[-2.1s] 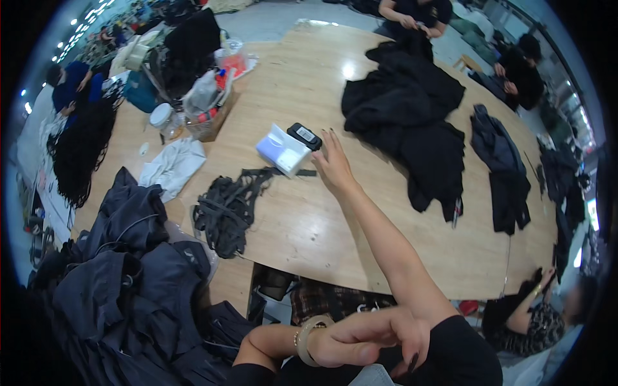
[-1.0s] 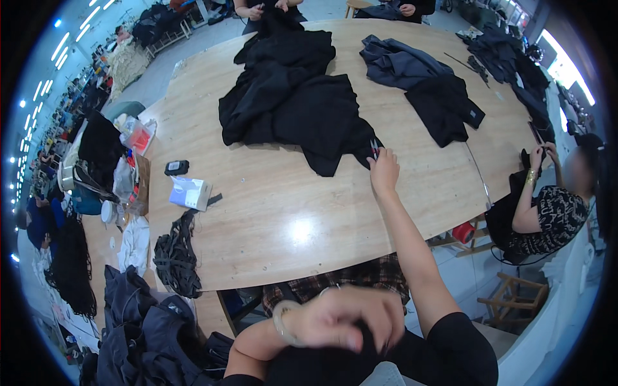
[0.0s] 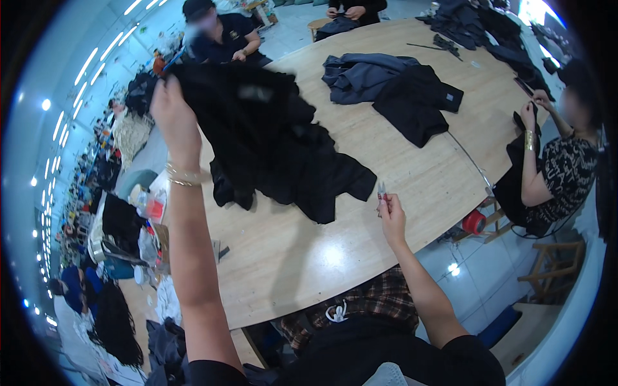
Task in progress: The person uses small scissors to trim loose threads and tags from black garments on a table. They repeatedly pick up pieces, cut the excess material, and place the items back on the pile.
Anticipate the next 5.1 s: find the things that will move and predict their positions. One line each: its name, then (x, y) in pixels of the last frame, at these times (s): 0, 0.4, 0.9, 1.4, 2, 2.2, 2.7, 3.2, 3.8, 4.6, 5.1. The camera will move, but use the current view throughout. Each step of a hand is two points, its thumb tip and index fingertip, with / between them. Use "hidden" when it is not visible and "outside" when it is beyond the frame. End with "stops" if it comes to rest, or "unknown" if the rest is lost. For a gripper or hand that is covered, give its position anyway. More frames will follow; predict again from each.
small red-handled thread snips: (383, 195) (411, 194) (394, 211) (378, 226) (378, 228) (345, 235) (407, 196) (439, 224) (430, 215) (393, 183) (372, 203)
black shorts with a label: (246, 121) (269, 222) (277, 250) (277, 250) (277, 250) (277, 250) (277, 250) (286, 253) (268, 278) (274, 302) (280, 315)
left hand: (174, 82)/(180, 82) (174, 199)/(175, 196) outside outside (216, 359)/(209, 346) (316, 287)/(314, 280) (297, 276)/(298, 272) (324, 296)/(319, 276) (236, 255)/(241, 246) (184, 257)/(194, 251) (192, 262)/(202, 256)
right hand: (382, 201)/(382, 201) (411, 196)/(410, 198) (383, 219)/(386, 223) (378, 222)/(382, 226) (374, 225)/(373, 218) (353, 229)/(344, 220) (393, 192)/(391, 197) (433, 222)/(434, 223) (340, 229)/(353, 221) (356, 196)/(378, 185) (335, 215)/(369, 196)

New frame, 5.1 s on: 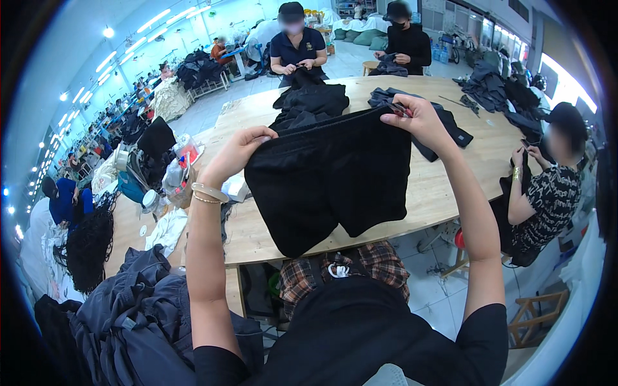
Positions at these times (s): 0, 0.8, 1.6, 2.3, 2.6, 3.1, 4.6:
small red-handled thread snips: (402, 111) (382, 134) (360, 201) (358, 198) (359, 199) (359, 198) (355, 194)
black shorts with a label: (328, 179) (324, 177) (332, 199) (337, 199) (337, 200) (335, 195) (338, 200)
left hand: (267, 140)/(275, 141) (282, 161)/(288, 169) (300, 216)/(297, 220) stops
right hand: (382, 118)/(398, 119) (369, 141)/(382, 139) (361, 201)/(358, 192) (356, 197)/(358, 191) (357, 199)/(359, 192) (355, 197)/(359, 194) (352, 193)/(358, 192)

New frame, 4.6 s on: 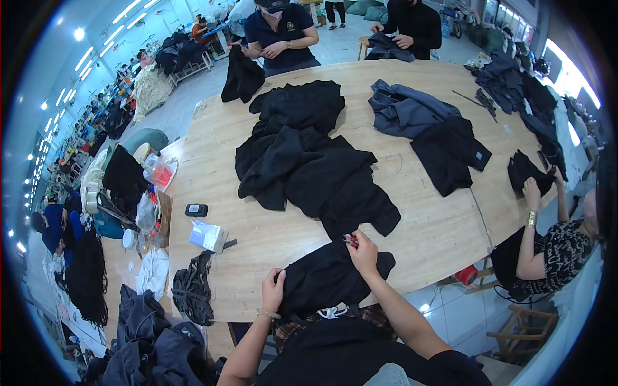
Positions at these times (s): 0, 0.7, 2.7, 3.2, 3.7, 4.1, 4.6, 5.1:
small red-handled thread snips: (351, 240) (356, 238) hidden (358, 193) (337, 260) (319, 253) (319, 251) (309, 259)
black shorts with a label: (328, 275) (329, 276) (303, 200) (323, 228) (311, 246) (308, 244) (304, 245) (303, 246)
left hand: (284, 271)/(284, 274) (287, 271)/(286, 272) (278, 205)/(283, 180) (308, 250)/(310, 241) (316, 274)/(316, 264) (302, 268)/(303, 261) (292, 266)/(295, 257) (295, 268)/(297, 258)
right hand: (348, 239)/(354, 238) (351, 237)/(355, 235) (333, 65)/(331, 69) (345, 201)/(343, 203) (323, 268)/(322, 256) (307, 255)/(310, 251) (313, 261)/(321, 247) (306, 266)/(314, 254)

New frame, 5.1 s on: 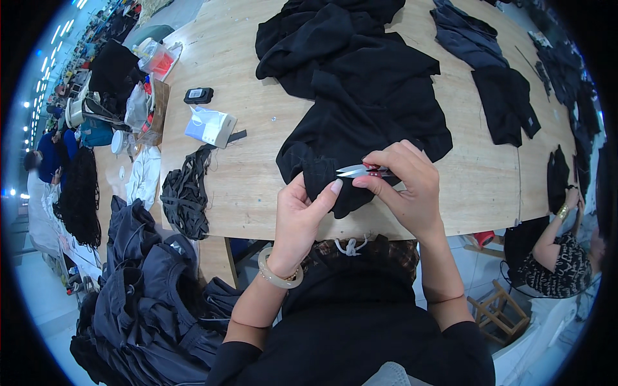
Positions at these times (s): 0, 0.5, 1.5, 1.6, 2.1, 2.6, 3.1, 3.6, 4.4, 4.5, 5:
small red-handled thread snips: (362, 172) (366, 171) (421, 294) (422, 299) (433, 284) (404, 259) (413, 265) (418, 230) (429, 242) (443, 252) hidden
left hand: (337, 182)/(340, 167) (337, 183)/(340, 169) (287, 294)/(289, 287) (287, 291)/(288, 285) (283, 299)/(280, 297) (294, 324)/(296, 319) (290, 300)/(290, 301) (264, 261)/(264, 255) (326, 238)/(329, 230) (335, 237)/(334, 229) (350, 277)/(345, 264)
right hand: (355, 182)/(370, 166) (358, 182)/(374, 165) (407, 310)/(409, 300) (409, 310)/(409, 300) (418, 288)/(421, 289) (393, 265)/(398, 267) (399, 272)/(405, 267) (421, 224)/(421, 220) (420, 239)/(423, 238) (437, 245)/(437, 246) (410, 295)/(405, 296)

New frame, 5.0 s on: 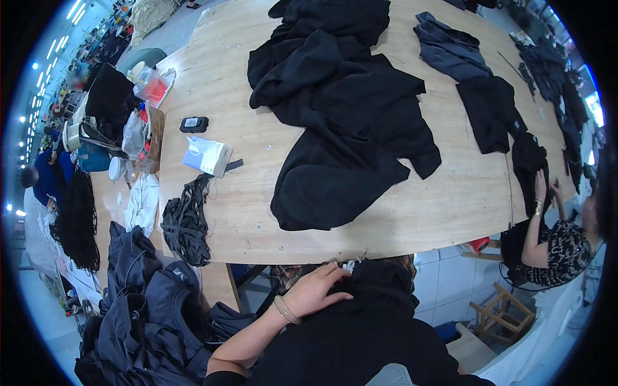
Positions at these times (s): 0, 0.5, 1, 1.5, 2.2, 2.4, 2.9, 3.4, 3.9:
small red-handled thread snips: hidden hidden hidden (349, 236) (381, 190) (386, 180) (398, 157) (397, 168) (400, 139)
black shorts with a label: (333, 179) (333, 179) (333, 179) (330, 183) (329, 187) (337, 189) stops
left hand: (350, 294)/(344, 282) (323, 299)/(320, 293) (273, 211)/(276, 214) (310, 208)/(308, 184) (340, 221)/(342, 205) (336, 225)/(336, 207) (337, 231)/(337, 216) (333, 231)/(332, 213) (329, 223)/(329, 209)
right hand: (411, 306)/(405, 308) (430, 304)/(425, 307) (435, 228)/(430, 222) (333, 237)/(335, 226) (355, 183)/(360, 181) (402, 142)/(407, 151) (372, 152)/(375, 163) (362, 159)/(366, 158) (395, 141)/(397, 140)

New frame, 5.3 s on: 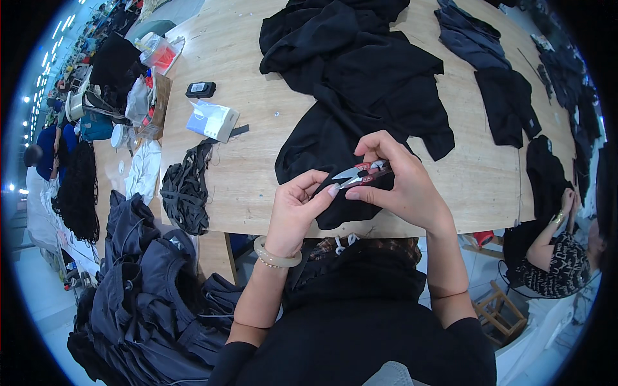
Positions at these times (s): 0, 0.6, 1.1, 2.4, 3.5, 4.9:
small red-handled thread snips: (360, 174) (373, 179) (361, 182) (362, 171) (358, 171) (398, 147)
left hand: (335, 187)/(338, 181) (333, 185)/(336, 178) (330, 179)/(336, 180) (327, 183)/(334, 178) (330, 180)/(340, 175) (323, 166)/(334, 167)
right hand: (348, 197)/(360, 159) (366, 191)/(381, 172) (357, 193)/(371, 176) (355, 187)/(369, 161) (352, 186)/(363, 162) (368, 143)/(375, 148)

